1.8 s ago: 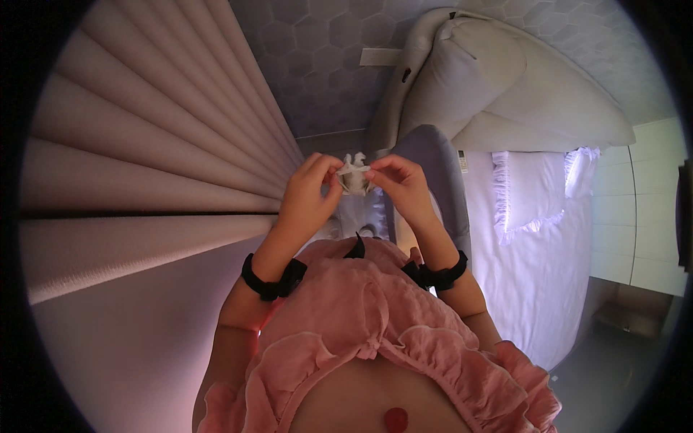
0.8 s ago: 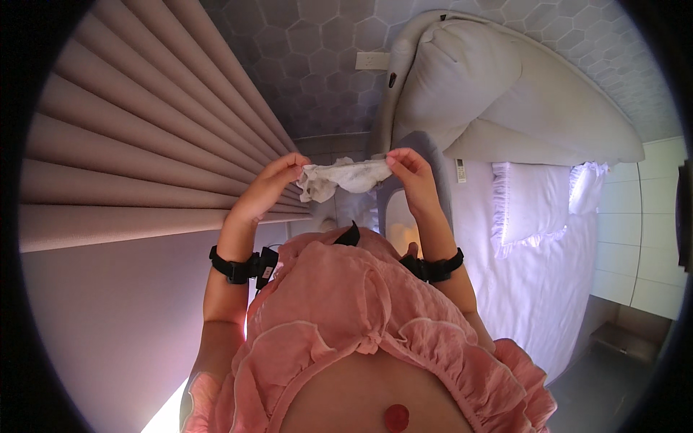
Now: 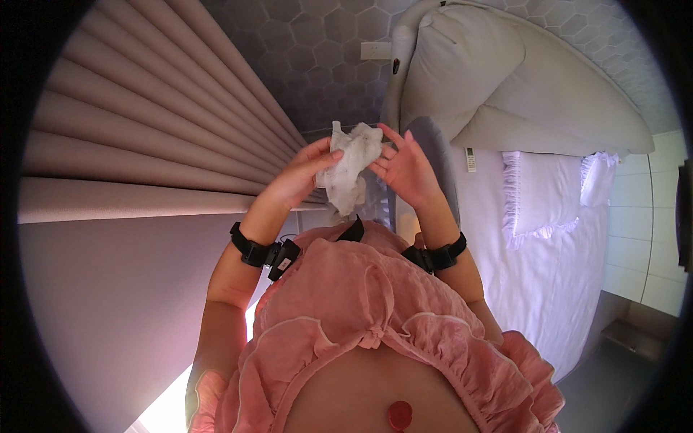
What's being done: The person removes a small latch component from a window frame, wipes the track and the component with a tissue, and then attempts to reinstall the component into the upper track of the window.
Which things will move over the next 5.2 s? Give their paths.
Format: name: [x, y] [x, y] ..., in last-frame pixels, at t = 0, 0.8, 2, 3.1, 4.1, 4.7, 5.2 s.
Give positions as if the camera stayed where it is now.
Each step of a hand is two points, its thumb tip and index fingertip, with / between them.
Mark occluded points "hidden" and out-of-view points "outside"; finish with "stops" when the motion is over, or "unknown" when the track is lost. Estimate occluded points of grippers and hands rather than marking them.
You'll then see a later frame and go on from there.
crumpled white tissue: [349, 165] [336, 157] [334, 162] [325, 167] [346, 176] [331, 191] [313, 217]
left hand: [343, 153]/[352, 144] [316, 152]/[321, 143] [316, 159]/[319, 147] [299, 163]/[301, 157] [338, 187]/[339, 174] [311, 179]/[318, 173] [313, 228]/[296, 199]
right hand: [406, 133]/[380, 128] [361, 169]/[359, 151] [354, 150]/[353, 138] [360, 160]/[351, 154] [345, 174]/[342, 141] [337, 183]/[330, 167] [320, 213]/[322, 207]

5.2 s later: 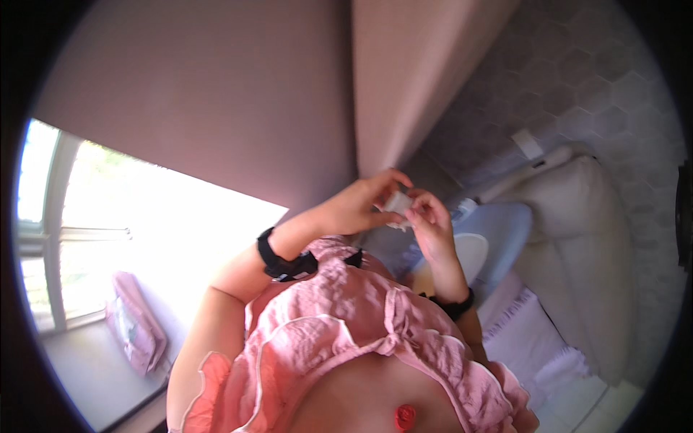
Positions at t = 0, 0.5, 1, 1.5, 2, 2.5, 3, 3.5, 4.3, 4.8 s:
crumpled white tissue: [398, 207] [350, 230] [229, 277] [157, 290] [165, 262] [168, 241] [94, 143] [73, 112] [77, 95] [79, 92]
left hand: [393, 214]/[401, 181] [340, 227]/[345, 220] [220, 276]/[224, 270] [155, 295]/[158, 292] unknown
right hand: [406, 208]/[409, 205] [366, 233]/[363, 211] [242, 284]/[225, 261] [160, 296]/[155, 283] [160, 262]/[161, 250] [162, 238]/[166, 231] [95, 149]/[93, 136] [71, 115]/[72, 102] [74, 99]/[79, 85] [79, 95]/[80, 78]

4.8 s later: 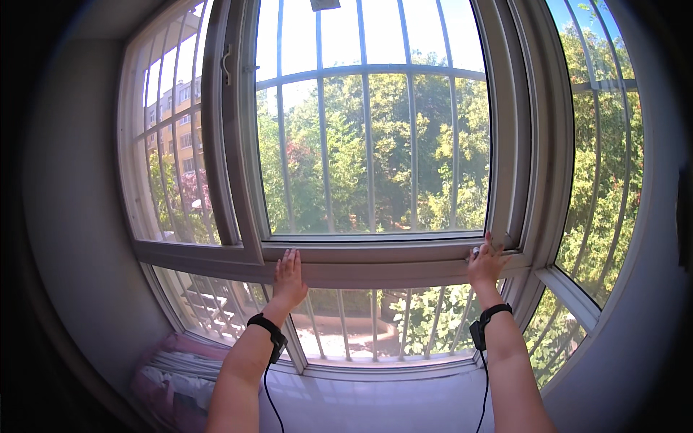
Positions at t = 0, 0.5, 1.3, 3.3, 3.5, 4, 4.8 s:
crumpled white tissue: [475, 252] [485, 221] [498, 160] [607, 411] hidden hidden [369, 422]
left hand: [304, 282]/[296, 252] [267, 278]/[265, 255] [310, 235]/[299, 213] outside outside outside outside

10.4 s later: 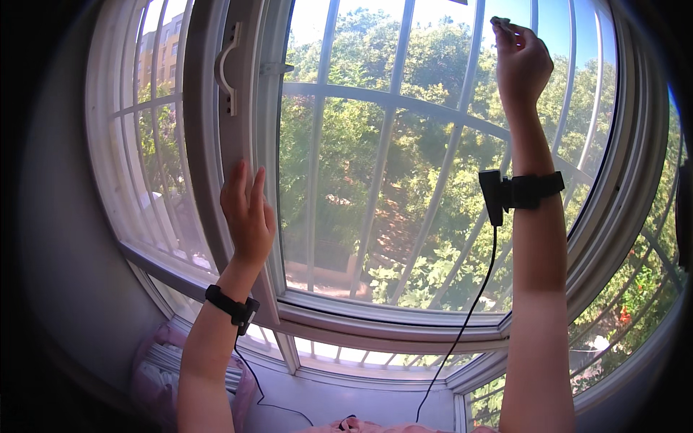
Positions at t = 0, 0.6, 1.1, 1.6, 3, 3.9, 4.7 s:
crumpled white tissue: [501, 24] [384, 13] [323, 79] [275, 148] [387, 227] [504, 151] [415, 267]
left hand: [256, 201]/[259, 168] [249, 195]/[233, 170] stops
right hand: [499, 28]/[508, 30] [383, 15]/[386, 14] [264, 108]/[261, 107] [279, 141]/[281, 141] [389, 232]/[392, 227] [503, 159]/[509, 149] [418, 274]/[417, 263]

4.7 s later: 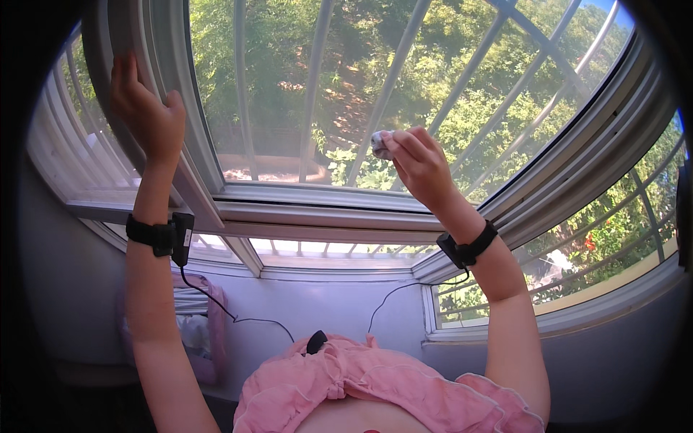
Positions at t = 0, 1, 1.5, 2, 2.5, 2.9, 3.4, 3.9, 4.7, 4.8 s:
crumpled white tissue: [382, 144] [399, 63] [420, 5] [342, 3] [258, 168] [262, 27] outside [215, 172] [248, 148] [277, 67]
left hand: [161, 86]/[134, 51] [150, 90]/[132, 47] [154, 90]/[134, 47] [154, 92]/[133, 49] [154, 92]/[135, 45] [160, 92]/[135, 47] [160, 87]/[134, 45] [172, 67]/[140, 39] [163, 87]/[139, 44] [151, 94]/[128, 53]
right hand: [386, 153]/[384, 139] [398, 65]/[405, 61] [423, 7]/outside [344, 8]/outside [264, 168]/[268, 165] [271, 26]/[267, 18] outside [219, 168]/[225, 167] [253, 144]/[254, 141] [283, 66]/[279, 55]

